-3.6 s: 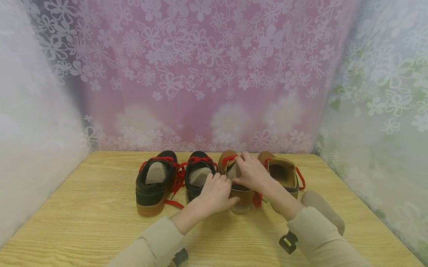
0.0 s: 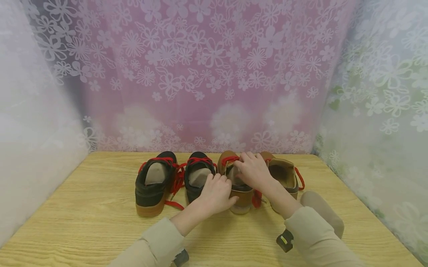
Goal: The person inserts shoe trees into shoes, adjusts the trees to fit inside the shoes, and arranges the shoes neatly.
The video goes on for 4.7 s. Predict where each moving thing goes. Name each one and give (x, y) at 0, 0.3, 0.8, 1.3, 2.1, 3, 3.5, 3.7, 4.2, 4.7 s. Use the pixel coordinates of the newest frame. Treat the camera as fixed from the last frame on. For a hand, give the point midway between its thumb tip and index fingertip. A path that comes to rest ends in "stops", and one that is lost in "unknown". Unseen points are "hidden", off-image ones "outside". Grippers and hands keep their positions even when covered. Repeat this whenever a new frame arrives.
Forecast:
left hand: (236, 195) (236, 195) (237, 194) (246, 193) (279, 200) (286, 195) stops
right hand: (241, 171) (241, 170) (242, 170) (250, 168) (290, 170) (323, 206) (326, 216) (325, 219) stops

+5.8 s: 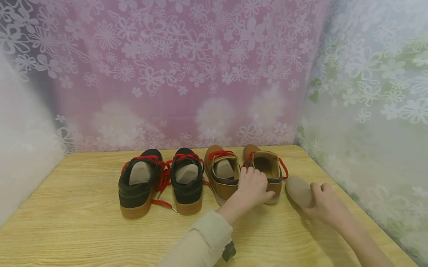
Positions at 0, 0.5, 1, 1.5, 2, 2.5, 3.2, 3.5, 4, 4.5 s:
beige shoe tree: (303, 194) (304, 183) (307, 172) (308, 168) (302, 166) (296, 164) (287, 164) (282, 163) (279, 163) (274, 162)
right hand: (311, 197) (313, 186) (318, 177) (320, 170) (314, 166) (308, 163) (296, 163) (291, 161) (288, 161) (282, 159)

